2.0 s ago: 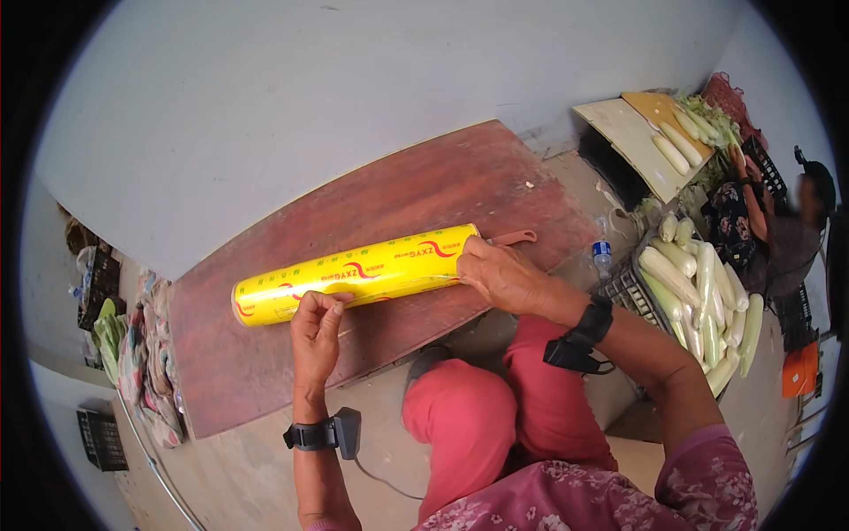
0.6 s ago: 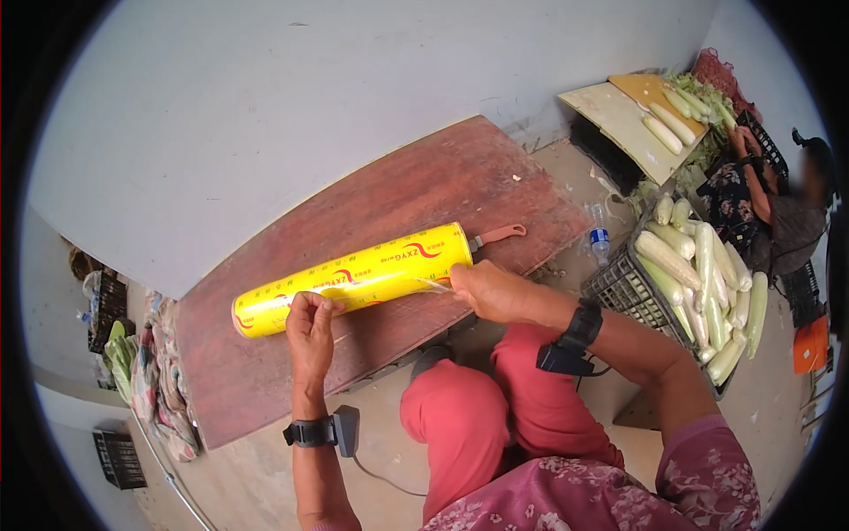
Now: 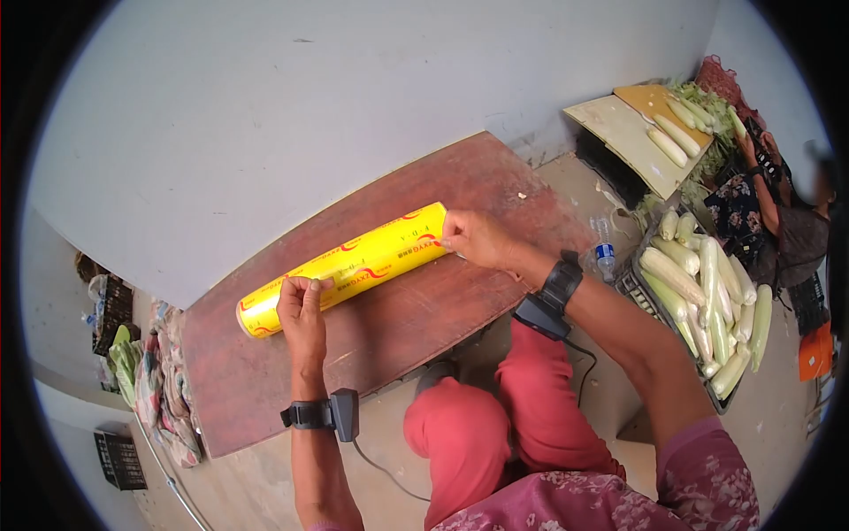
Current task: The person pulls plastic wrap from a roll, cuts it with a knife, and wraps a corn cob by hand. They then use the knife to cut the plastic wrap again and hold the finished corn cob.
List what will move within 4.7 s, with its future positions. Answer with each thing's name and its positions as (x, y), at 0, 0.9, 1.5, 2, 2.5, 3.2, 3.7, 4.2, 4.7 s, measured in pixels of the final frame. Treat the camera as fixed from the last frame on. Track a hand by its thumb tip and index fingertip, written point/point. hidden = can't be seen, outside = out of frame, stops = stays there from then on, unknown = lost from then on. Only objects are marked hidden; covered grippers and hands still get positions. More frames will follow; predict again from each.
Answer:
yellow roll of plastic wrap: (345, 269) (340, 266) (345, 287) (360, 308) (367, 317) stops
left hand: (314, 280)/(313, 287) (301, 272)/(301, 279) (354, 316)/(349, 323) (392, 378)/(390, 375) (397, 395)/(398, 388) (404, 402)/(401, 397) (397, 400)/(397, 390) (395, 398)/(394, 387) (408, 388)/(397, 388)
right hand: (443, 240)/(450, 240) (417, 206)/(423, 208) (454, 255)/(457, 252) (477, 298)/(482, 293) (485, 304)/(491, 297) (486, 307)/(495, 302) stops

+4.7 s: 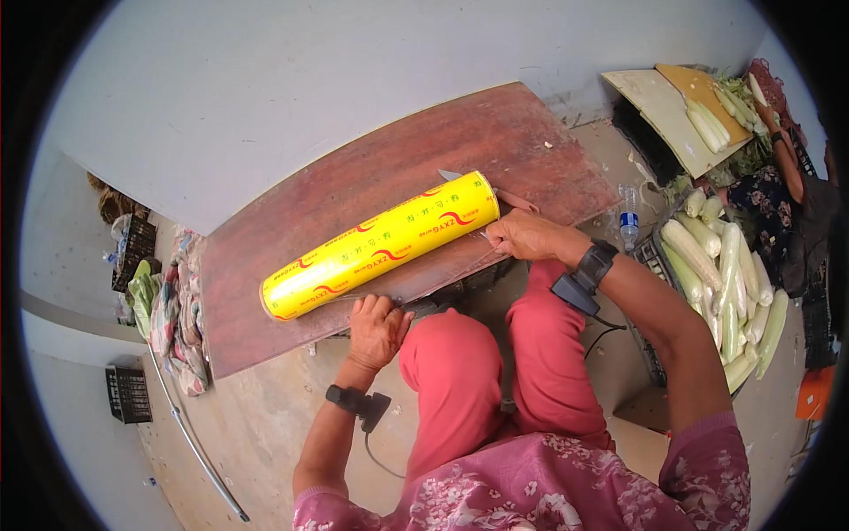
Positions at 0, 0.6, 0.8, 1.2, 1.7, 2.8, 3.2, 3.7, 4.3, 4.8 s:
left hand: (410, 317)/(400, 316) (407, 307)/(398, 313) (405, 307)/(396, 304) (417, 296)/(444, 267) (430, 292)/(460, 269) (396, 356)/(405, 334) (391, 288)/(395, 266) (416, 276)/(420, 260) (389, 299)/(388, 289) (395, 296)/(384, 287)
right hand: (501, 247)/(507, 244) (501, 246)/(507, 245) (501, 246)/(506, 245) (501, 250)/(507, 246) (503, 254)/(504, 251) (518, 263)/(514, 260) stops

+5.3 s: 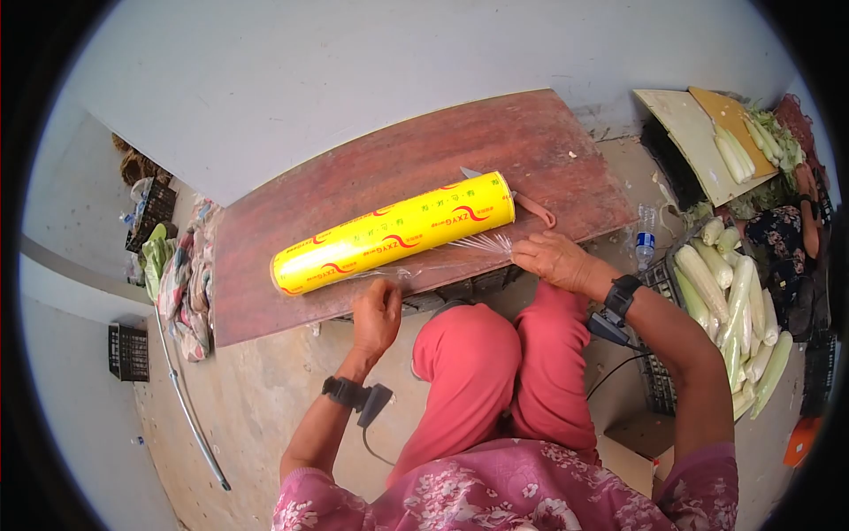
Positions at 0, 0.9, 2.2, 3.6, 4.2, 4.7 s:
left hand: (397, 291)/(394, 291) (401, 269)/(404, 283) (399, 307)/(401, 315) (396, 298)/(396, 299) (384, 301)/(390, 296) (392, 279)/(396, 281)

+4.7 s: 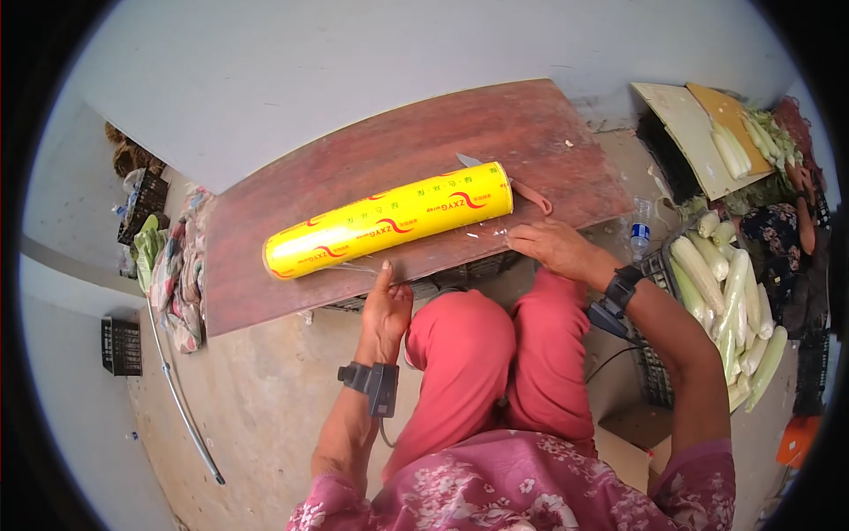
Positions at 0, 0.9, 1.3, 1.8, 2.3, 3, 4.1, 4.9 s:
husked white corn cob: (726, 155) (726, 155) (726, 155) (726, 155) (726, 155) (722, 148) (430, 254) (426, 253)
left hand: (386, 265)/(391, 267) (398, 275)/(394, 276) (394, 279)/(393, 278) (383, 281)/(384, 279) (371, 291)/(373, 290) (408, 275)/(407, 276) (399, 279)/(409, 282) (400, 283)/(409, 284)
right hand: (532, 252)/(513, 244) (526, 247)/(524, 246) (543, 246)/(542, 242) (695, 174)/(695, 162) (723, 168)/(742, 156) (721, 165)/(740, 166) (476, 268)/(457, 224) (469, 260)/(448, 224)

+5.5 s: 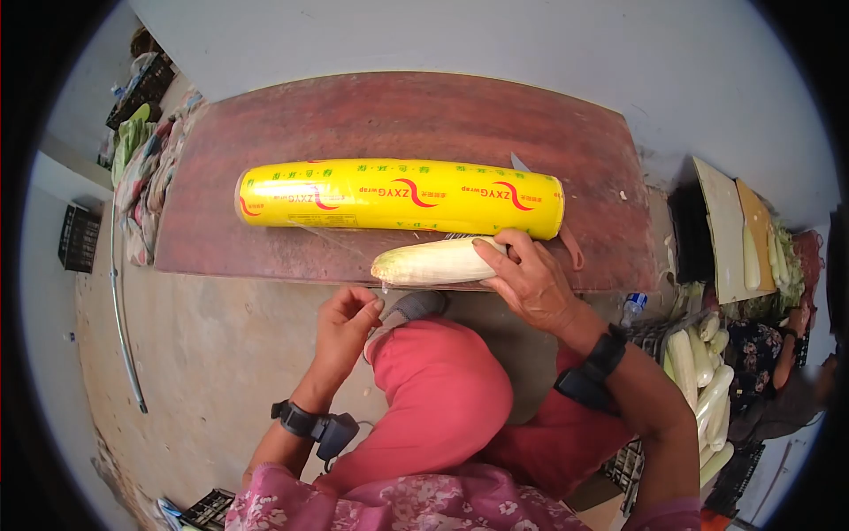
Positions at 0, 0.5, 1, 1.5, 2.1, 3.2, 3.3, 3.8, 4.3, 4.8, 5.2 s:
knife with reddish handle: (554, 212) (554, 212) (554, 212) (554, 212) (554, 212) (554, 212) (554, 212) (554, 212) (554, 212) (551, 203) (633, 197)
husked white corn cob: (439, 262) (444, 260) (443, 261) (443, 261) (451, 259) (460, 258) (459, 257) (443, 253) stops
left hand: (381, 305)/(375, 300) (389, 296)/(391, 280) (384, 291)/(389, 281) (384, 282)/(374, 268) (428, 282)/(436, 248) (437, 284)/(447, 243) (435, 285)/(444, 242) (461, 296)/(482, 253) (493, 277)/(493, 257) stops
right hand: (491, 284)/(481, 246) (491, 284)/(481, 246) (492, 283)/(481, 242) (494, 281)/(488, 244) (536, 284)/(533, 269) (519, 282)/(518, 277) (515, 276)/(515, 268) (511, 268)/(515, 259) (545, 248)/(554, 242) (564, 234)/(578, 231) (650, 223)/(653, 212)

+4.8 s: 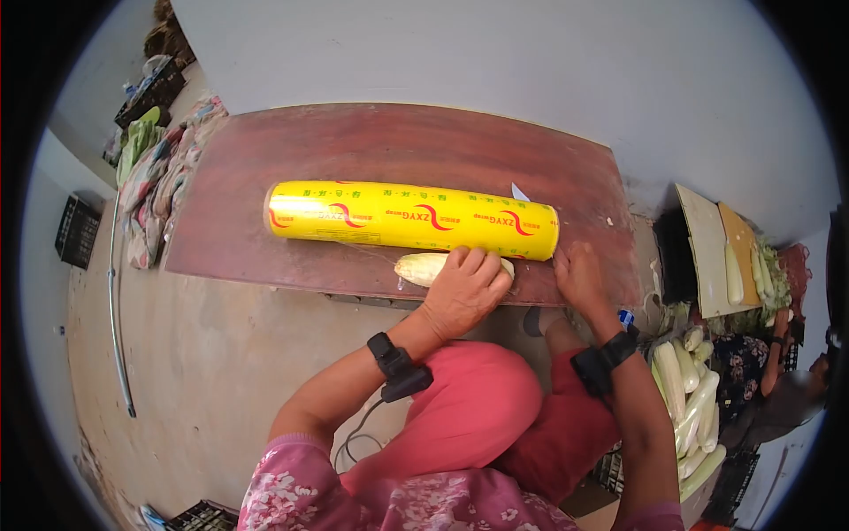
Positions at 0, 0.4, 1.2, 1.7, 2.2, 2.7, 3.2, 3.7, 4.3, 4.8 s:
knife with reddish handle: (547, 228) (618, 220) (416, 260) (382, 270) (378, 314) (375, 330) (410, 291) (403, 284) (452, 232) (577, 243)
left hand: (496, 291)/(500, 277) (495, 289)/(498, 275) (503, 275)/(509, 259) (496, 282)/(502, 251) (495, 282)/(503, 239) (501, 284)/(506, 244) (506, 287)/(501, 273) unknown
right hand: (558, 256)/(570, 253) (632, 242)/(634, 233) (447, 279)/(431, 258) (405, 285)/(400, 268) (400, 328)/(399, 308) (415, 350)/(399, 323) (448, 309)/(432, 283) (433, 296)/(419, 274) (506, 257)/(502, 218) (586, 259)/(594, 253)

